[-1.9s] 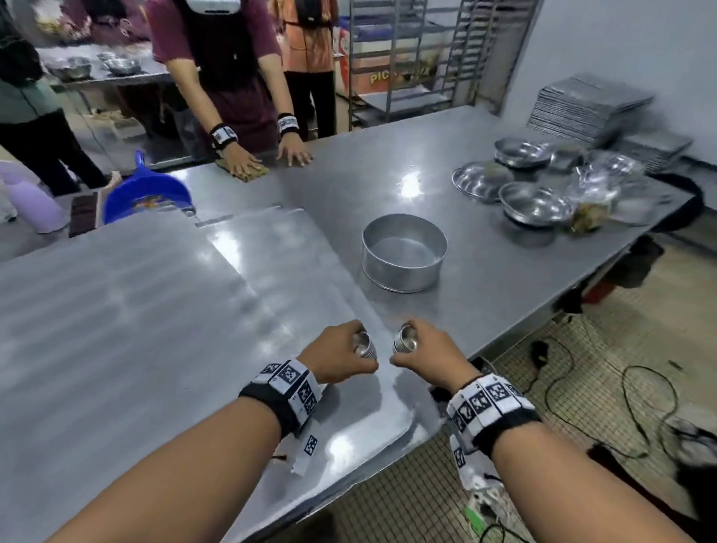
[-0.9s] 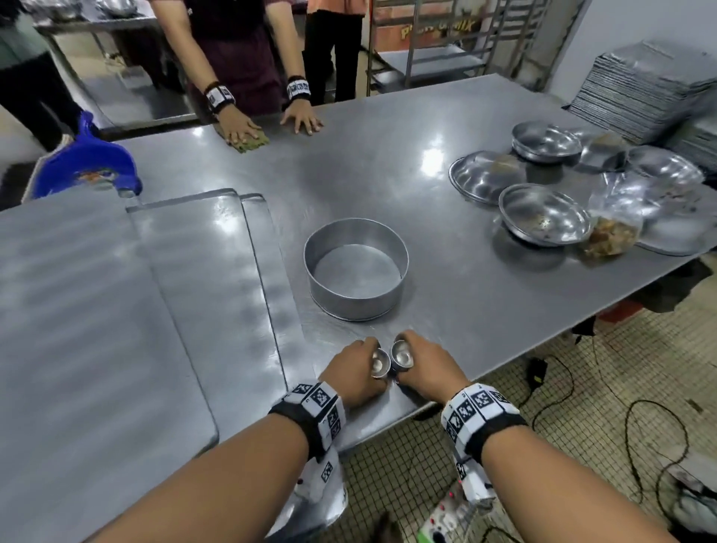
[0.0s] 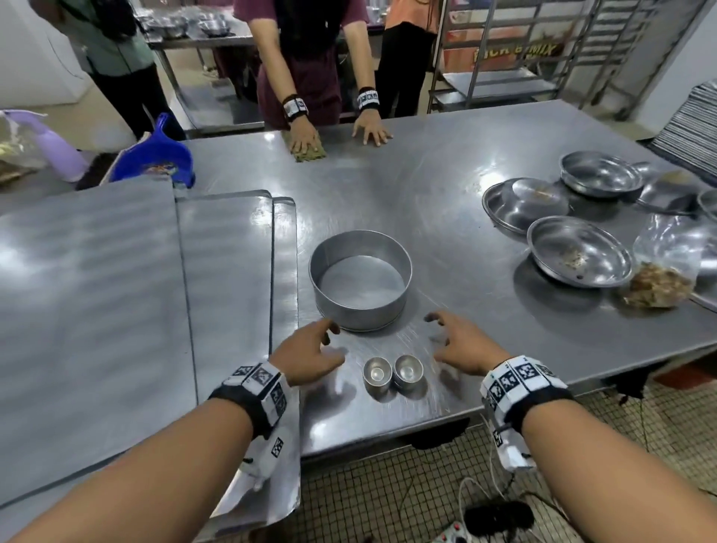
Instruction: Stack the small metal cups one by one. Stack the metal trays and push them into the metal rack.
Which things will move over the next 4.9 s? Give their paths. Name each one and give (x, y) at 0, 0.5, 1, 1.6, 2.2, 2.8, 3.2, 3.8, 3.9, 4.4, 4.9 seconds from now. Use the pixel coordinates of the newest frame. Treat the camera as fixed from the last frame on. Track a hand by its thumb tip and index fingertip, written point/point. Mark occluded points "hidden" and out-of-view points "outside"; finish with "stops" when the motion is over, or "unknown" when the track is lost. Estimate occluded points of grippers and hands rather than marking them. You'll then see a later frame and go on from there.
round metal cake pan: (361, 280) (369, 287) (378, 301) stops
flat metal tray: (78, 325) (78, 325) (78, 325) (78, 325) (82, 325) (142, 320) (165, 325) (179, 316) (176, 316) (172, 311) (171, 313)
left hand: (348, 354)/(341, 330) (349, 322)/(341, 315) (355, 334)/(348, 319) (44, 353)/(27, 340) outside outside (30, 375)/(29, 363) (42, 362)/(42, 349) (42, 359)/(41, 344) (27, 367)/(33, 358) (16, 407)/(22, 390)
right hand: (436, 355)/(424, 320) (394, 315)/(405, 312) (400, 327)/(410, 316) (159, 296)/(183, 284) (161, 311)/(187, 293) (209, 328)/(244, 305) (235, 338)/(262, 321) (244, 334)/(279, 314) (246, 331)/(279, 309) (247, 334)/(273, 311) (258, 359)/(267, 359)

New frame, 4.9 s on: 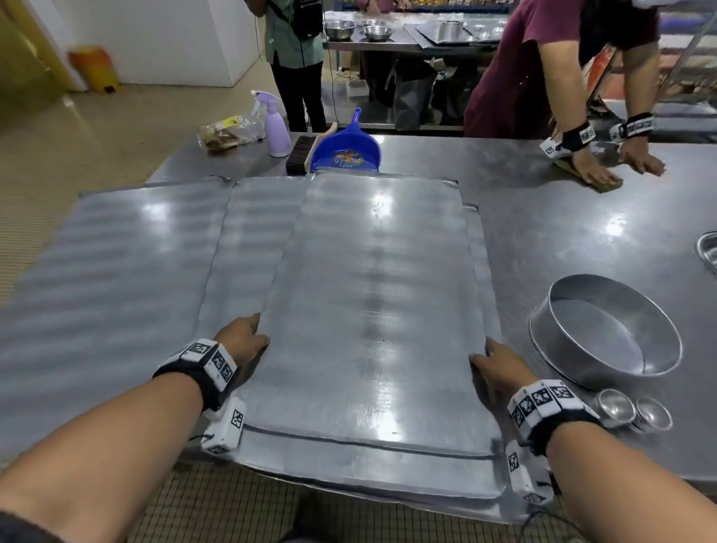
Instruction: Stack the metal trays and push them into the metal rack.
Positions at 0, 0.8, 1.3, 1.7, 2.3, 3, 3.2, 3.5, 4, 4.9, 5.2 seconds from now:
flat metal tray: (379, 291) (369, 301) (353, 312) (362, 308) (374, 325) (393, 375) (394, 373) (396, 379) (405, 381) (44, 278) outside
flat metal tray: (370, 465) (363, 463) (368, 463) (371, 458) (378, 464) outside outside outside (407, 537) (224, 463) (83, 495)
left hand: (266, 340)/(265, 327) (335, 488)/(333, 451) (330, 477)/(326, 453) (252, 400)/(225, 372) (263, 396)/(257, 373) (275, 487)/(263, 461) (281, 476)/(257, 449) (277, 465)/(260, 450) (277, 439)/(260, 432) outside outside
right hand: (474, 357)/(483, 360) (370, 495)/(379, 463) (370, 481)/(382, 470) (472, 419)/(498, 405) (511, 409)/(526, 404) (522, 442)/(535, 437) (527, 444)/(538, 439) (526, 440)/(538, 439) (547, 420)/(558, 438) (290, 272)/(306, 284) (85, 266)/(118, 274)

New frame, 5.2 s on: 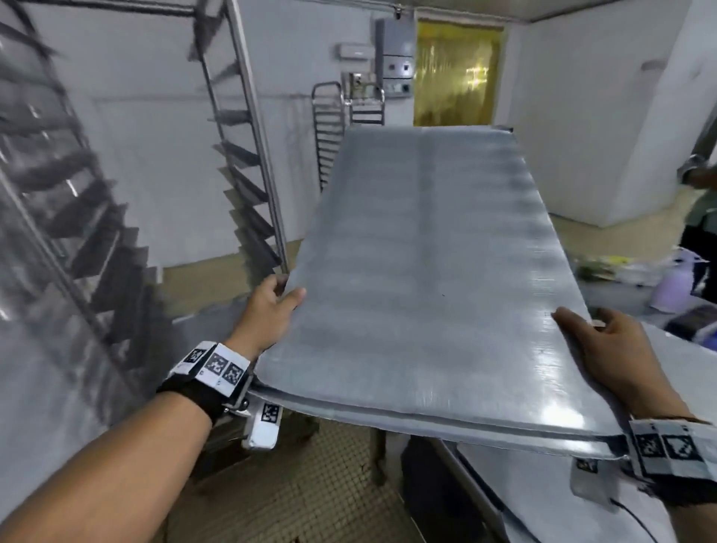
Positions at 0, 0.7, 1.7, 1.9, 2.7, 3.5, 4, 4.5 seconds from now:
flat metal tray: (431, 249) (372, 294) (207, 346) (190, 329) (174, 273) (173, 237) (160, 236) (164, 236)
flat metal tray: (431, 425) (420, 494) (264, 508) (238, 475) (205, 384) (198, 309) (180, 301) (184, 299)
left hand: (306, 287)/(299, 285) (208, 395)/(197, 385) (35, 492)/(20, 484) (39, 435)/(17, 427) (85, 347)/(60, 344) (96, 284)/(75, 284) (141, 313)/(127, 321) (141, 312)/(140, 308)
right hand: (558, 311)/(563, 325) (492, 323)/(497, 320) (335, 334)/(355, 341) (317, 325)/(330, 318) (270, 283)/(282, 282) (265, 241)/(274, 243) (222, 293)/(229, 280) (224, 289)/(226, 283)

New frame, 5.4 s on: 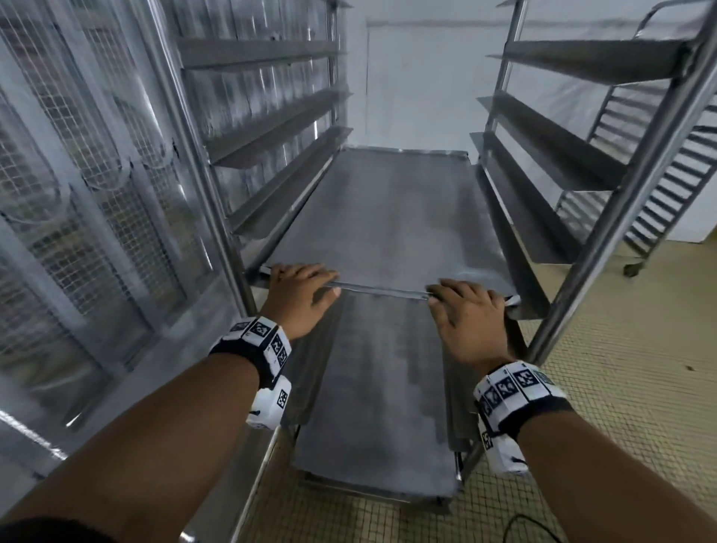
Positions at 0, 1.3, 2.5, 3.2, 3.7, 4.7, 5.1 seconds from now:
left hand: (338, 289)/(336, 278) outside unknown

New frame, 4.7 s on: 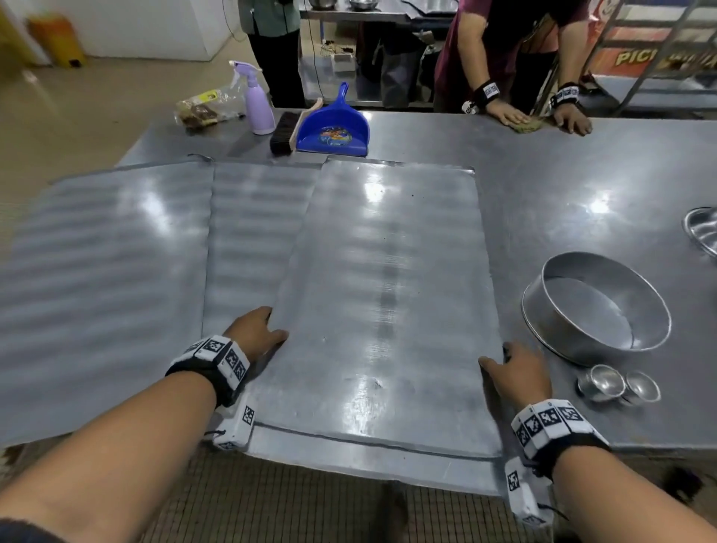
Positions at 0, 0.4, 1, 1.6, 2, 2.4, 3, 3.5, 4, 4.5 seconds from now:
flat metal tray: (387, 286) (382, 300) (380, 332) (386, 324) (404, 344) (442, 397) (440, 397) (451, 422) (466, 450) (451, 408)
flat metal tray: (375, 465) (375, 465) (368, 474) (376, 469) (398, 493) outside outside outside outside outside
left hand: (287, 332)/(278, 319) (313, 401)/(290, 361) (311, 475)/(291, 461) (262, 427)/(247, 416) (278, 469)/(255, 429) outside/(293, 511) (310, 467)/(299, 469) (305, 496)/(295, 495) (307, 496)/(298, 489) (249, 505)/(227, 488)
right hand: (483, 361)/(496, 361) (449, 401)/(464, 391) (404, 494)/(428, 493) (488, 456)/(519, 433) (516, 474)/(539, 442) outside/(570, 499) (567, 442)/(566, 459) (586, 462)/(583, 473) (606, 459)/(604, 463) (617, 413)/(613, 417)

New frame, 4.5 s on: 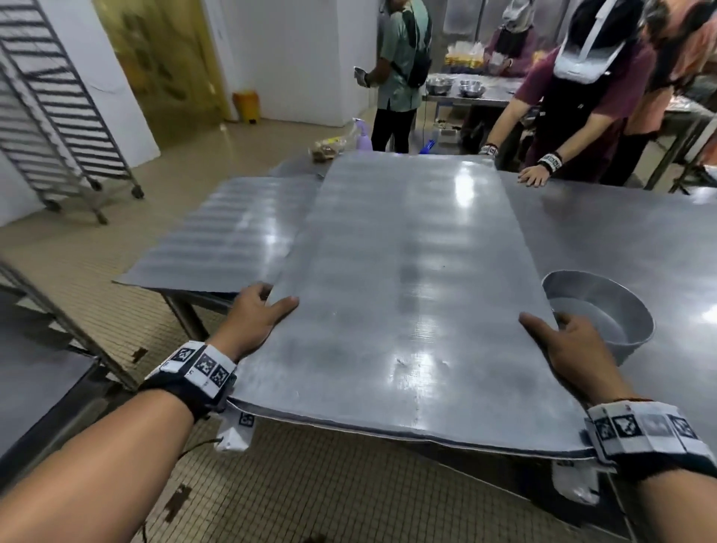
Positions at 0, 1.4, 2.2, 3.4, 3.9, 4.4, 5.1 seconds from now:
flat metal tray: (412, 274) (183, 187) outside outside outside outside outside
flat metal tray: (409, 438) (287, 318) (168, 455) (5, 402) outside outside outside
left hand: (297, 298)/(288, 296) (29, 295)/outside outside outside outside outside outside
right hand: (524, 314)/(531, 330) (296, 166)/(308, 171) (142, 287)/(165, 276) outside/(29, 272) outside outside outside

